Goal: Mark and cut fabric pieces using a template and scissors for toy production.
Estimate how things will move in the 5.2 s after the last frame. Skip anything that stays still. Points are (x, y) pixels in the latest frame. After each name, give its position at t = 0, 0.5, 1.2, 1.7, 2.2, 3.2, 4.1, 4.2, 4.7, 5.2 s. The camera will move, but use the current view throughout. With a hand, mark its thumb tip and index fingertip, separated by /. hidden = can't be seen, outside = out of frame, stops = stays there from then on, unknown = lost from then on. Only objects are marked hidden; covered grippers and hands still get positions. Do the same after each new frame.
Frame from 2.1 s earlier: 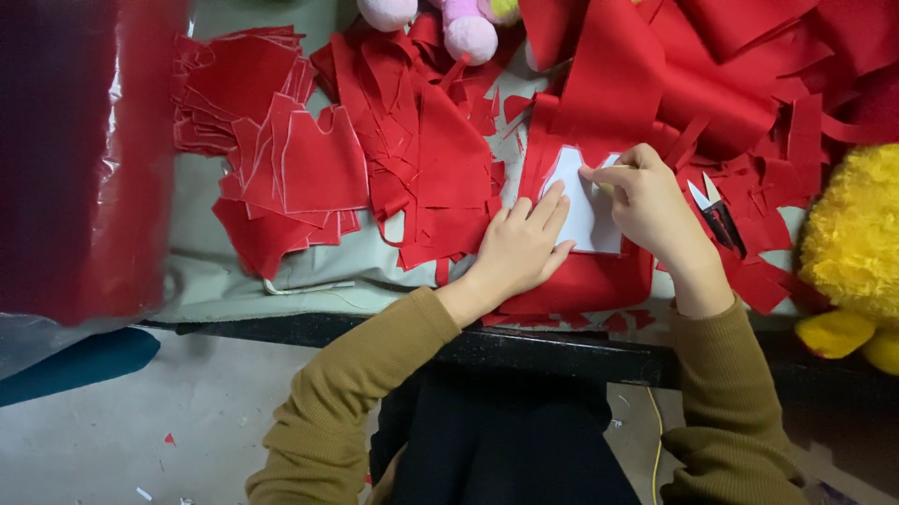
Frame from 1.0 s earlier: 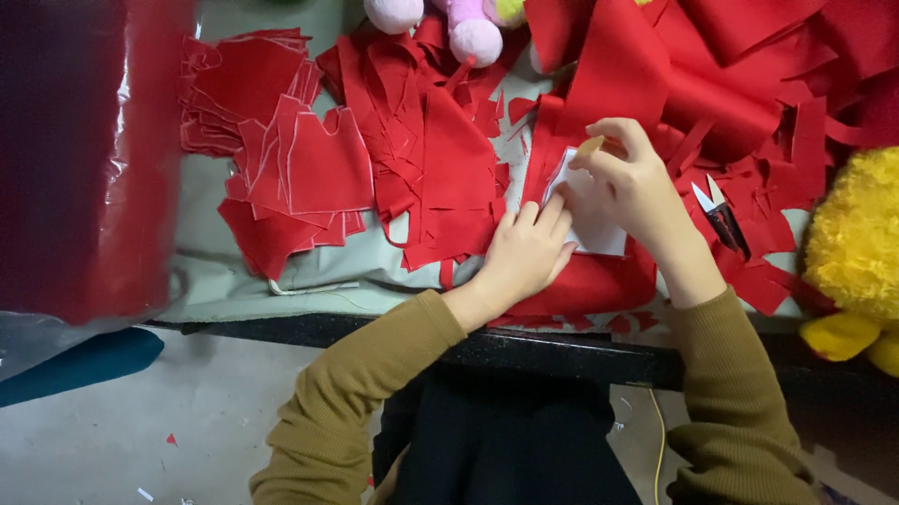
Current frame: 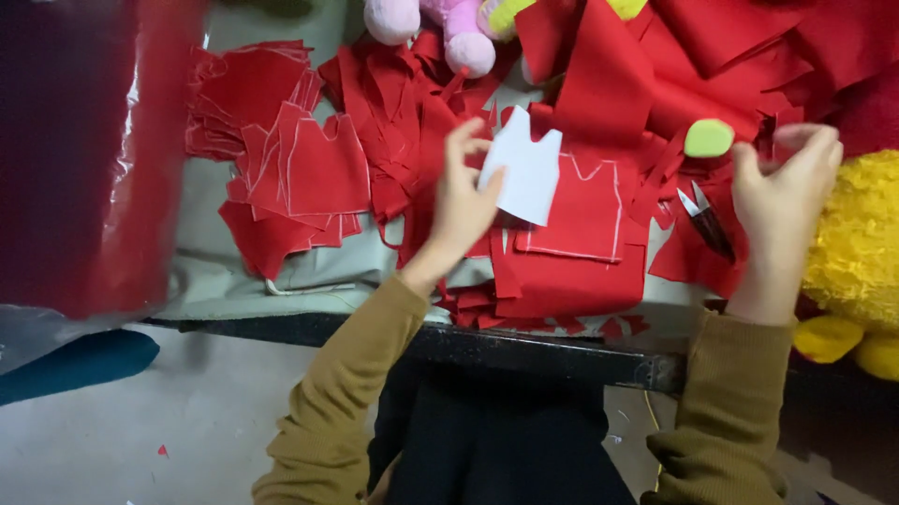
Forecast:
white paper vest template: (523, 168) (432, 144) stops
black-handled thread snips: (705, 222) (696, 219) (721, 196) (610, 211) (589, 192) (563, 220) (593, 202) (592, 203) stops
red fabric strip with chalk outline: (584, 175) (584, 175) (587, 182) (580, 154) (558, 130) (540, 131) (538, 143) stops
left hand: (501, 173)/(478, 125) (524, 181)/(503, 157) (548, 236)/(543, 228) (566, 186)/(567, 169) (568, 159)/(559, 126) (532, 165)/(551, 153) (566, 182)/(564, 185) (567, 184)/(565, 185) stops
right hand: (741, 154)/(775, 145) (697, 253)/(719, 244) (700, 215)/(714, 207) (589, 212)/(574, 222) (585, 211)/(602, 187) (556, 230)/(542, 233) (590, 202)/(570, 209) (590, 205)/(571, 212) stops

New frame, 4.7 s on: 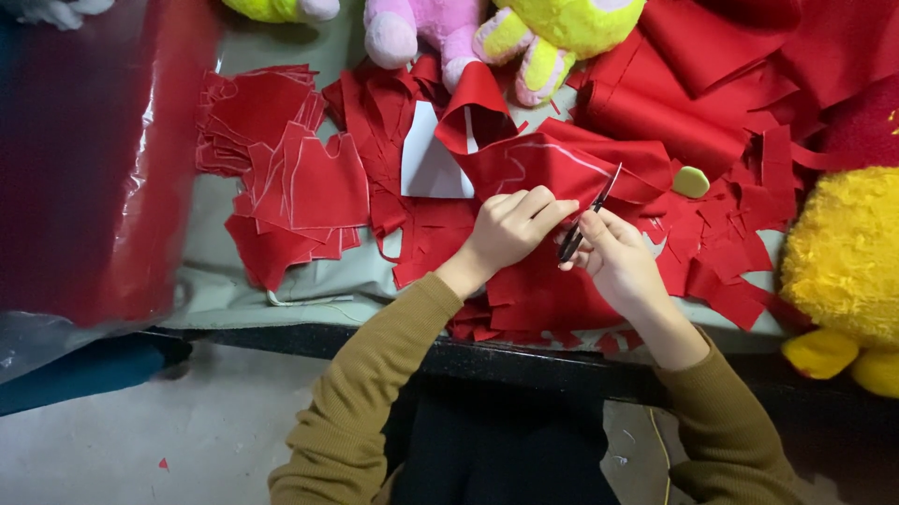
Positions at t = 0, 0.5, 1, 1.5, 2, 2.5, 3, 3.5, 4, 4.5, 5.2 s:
black-handled thread snips: (587, 217) (583, 219) (585, 218) (586, 219) (587, 219) (588, 219) (587, 220) (579, 223) (563, 231) (570, 227) (571, 220)
red fabric strip with chalk outline: (537, 160) (536, 159) (536, 159) (536, 160) (535, 161) (533, 161) (531, 159) (527, 150) (523, 150) (515, 154) (518, 161)
left hand: (568, 207)/(567, 205) (564, 203)/(566, 199) (564, 205)/(569, 201) (566, 204)/(569, 202) (564, 203)/(569, 202) (564, 203)/(568, 200) (559, 200)/(566, 199) (513, 192)/(471, 177) (486, 138)/(520, 164) (511, 182)/(506, 155) (557, 206)/(532, 155)
right hand: (585, 216)/(567, 222) (581, 217)/(564, 227) (582, 218)/(566, 227) (585, 216)/(568, 225) (586, 216)/(568, 227) (584, 216)/(568, 229) (584, 217)/(568, 228) (572, 224)/(559, 233) (556, 238)/(544, 249) (568, 229)/(551, 243) (580, 221)/(564, 243)

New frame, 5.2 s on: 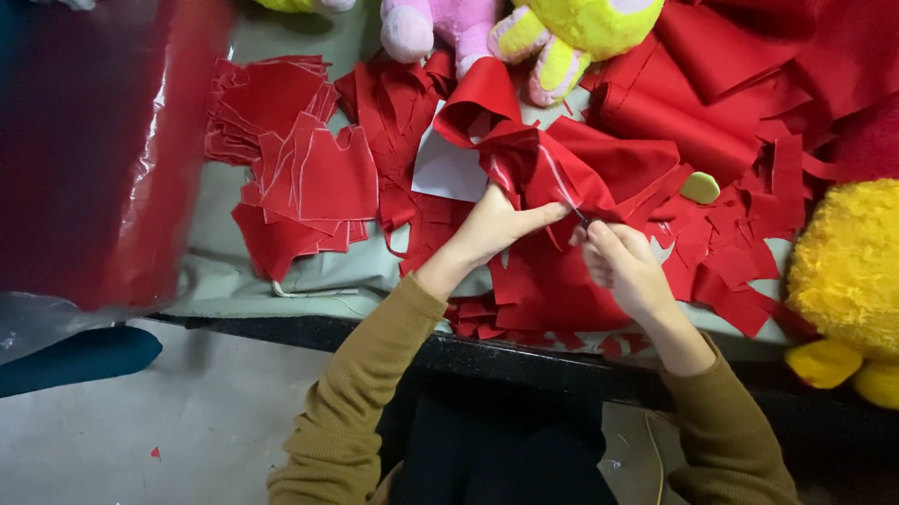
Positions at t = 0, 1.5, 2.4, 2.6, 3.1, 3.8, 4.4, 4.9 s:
left hand: (572, 207)/(548, 155) (573, 209)/(550, 159) (573, 209)/(555, 159) (571, 210)/(554, 160) (583, 223)/(565, 171) (581, 228)/(566, 181) (589, 230)/(576, 183) (531, 164)/(523, 157)
right hand: (594, 223)/(576, 244) (599, 223)/(585, 248) (599, 227)/(588, 252) (599, 227)/(590, 253) (597, 225)/(588, 254) (598, 224)/(592, 261) stops

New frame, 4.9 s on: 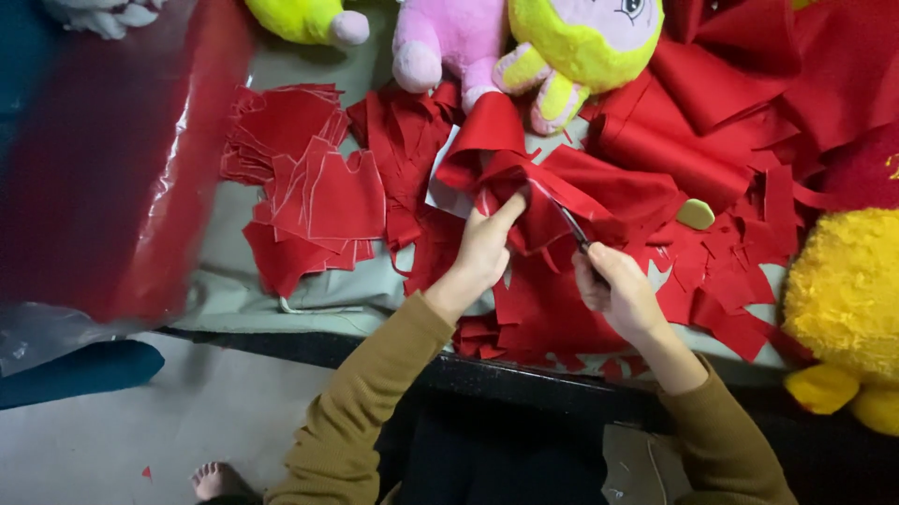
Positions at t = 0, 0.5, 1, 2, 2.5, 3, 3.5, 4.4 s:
black-handled thread snips: (577, 233) (673, 239) (691, 205) (580, 253) (578, 261) (580, 259) (578, 258) (575, 252)
red fabric strip with chalk outline: (528, 180) (587, 191) (576, 209) (536, 173) (536, 171) (535, 172) (544, 181) (544, 182)
left hand: (529, 189)/(521, 182) (588, 258)/(591, 239) (569, 243)/(572, 234) (537, 189)/(531, 159) (539, 184)/(515, 148) (542, 181)/(514, 149) (559, 214)/(531, 172) (565, 221)/(539, 182)
right hand: (590, 246)/(587, 289) (626, 231)/(673, 214) (659, 214)/(665, 231) (592, 263)/(576, 293) (583, 266)/(582, 310) (590, 263)/(571, 289) (578, 264)/(559, 268) (574, 259)/(549, 258)

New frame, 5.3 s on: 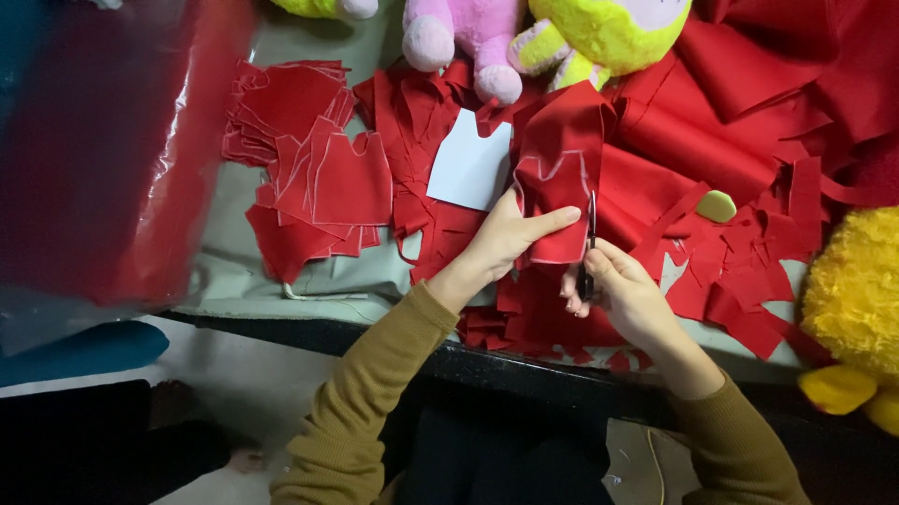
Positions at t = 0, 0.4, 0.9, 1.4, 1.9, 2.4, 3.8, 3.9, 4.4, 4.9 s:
black-handled thread snips: (590, 245) (590, 246) (601, 236) (608, 231) (610, 233) (606, 235) (613, 224) (614, 224) (617, 226) (622, 225)
red fabric strip with chalk outline: (559, 171) (558, 173) (566, 175) (571, 176) (573, 178) (573, 180) (578, 182) (578, 182) (578, 184) (584, 186)
left hand: (580, 213)/(557, 176) (578, 214)/(555, 175) (582, 222)/(565, 182) (590, 227)/(576, 193) (595, 217)/(579, 208) (598, 215)/(582, 209) (602, 225)/(589, 214) (602, 224)/(589, 214) (605, 224)/(595, 217) (610, 231)/(596, 222)
right hand: (589, 250)/(567, 258) (589, 252)/(569, 256) (604, 245)/(582, 260) (614, 242)/(593, 255) (616, 242)/(593, 261) (610, 246)/(594, 268) (617, 244)/(599, 261) (616, 244)/(598, 259) (619, 240)/(608, 263) (620, 230)/(609, 248)

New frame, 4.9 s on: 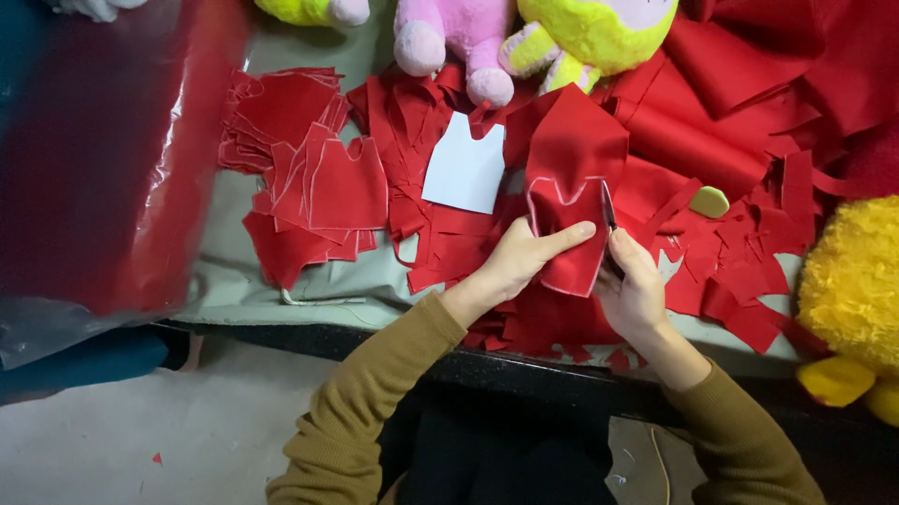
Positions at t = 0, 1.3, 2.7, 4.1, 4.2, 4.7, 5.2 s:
black-handled thread snips: (611, 223) (613, 217) (607, 215) (617, 200) stops
left hand: (598, 228)/(586, 220) (602, 234)/(593, 223) (575, 208)/(560, 205) (542, 172)/(546, 176) (552, 193)/(552, 189) (566, 209)/(552, 166) (568, 210)/(554, 167)
right hand: (609, 228)/(599, 246) (616, 231)/(596, 236) (615, 225)/(605, 251) (626, 200)/(646, 221) (621, 199)/(633, 220) (622, 198)/(641, 221) (622, 204)/(644, 220)

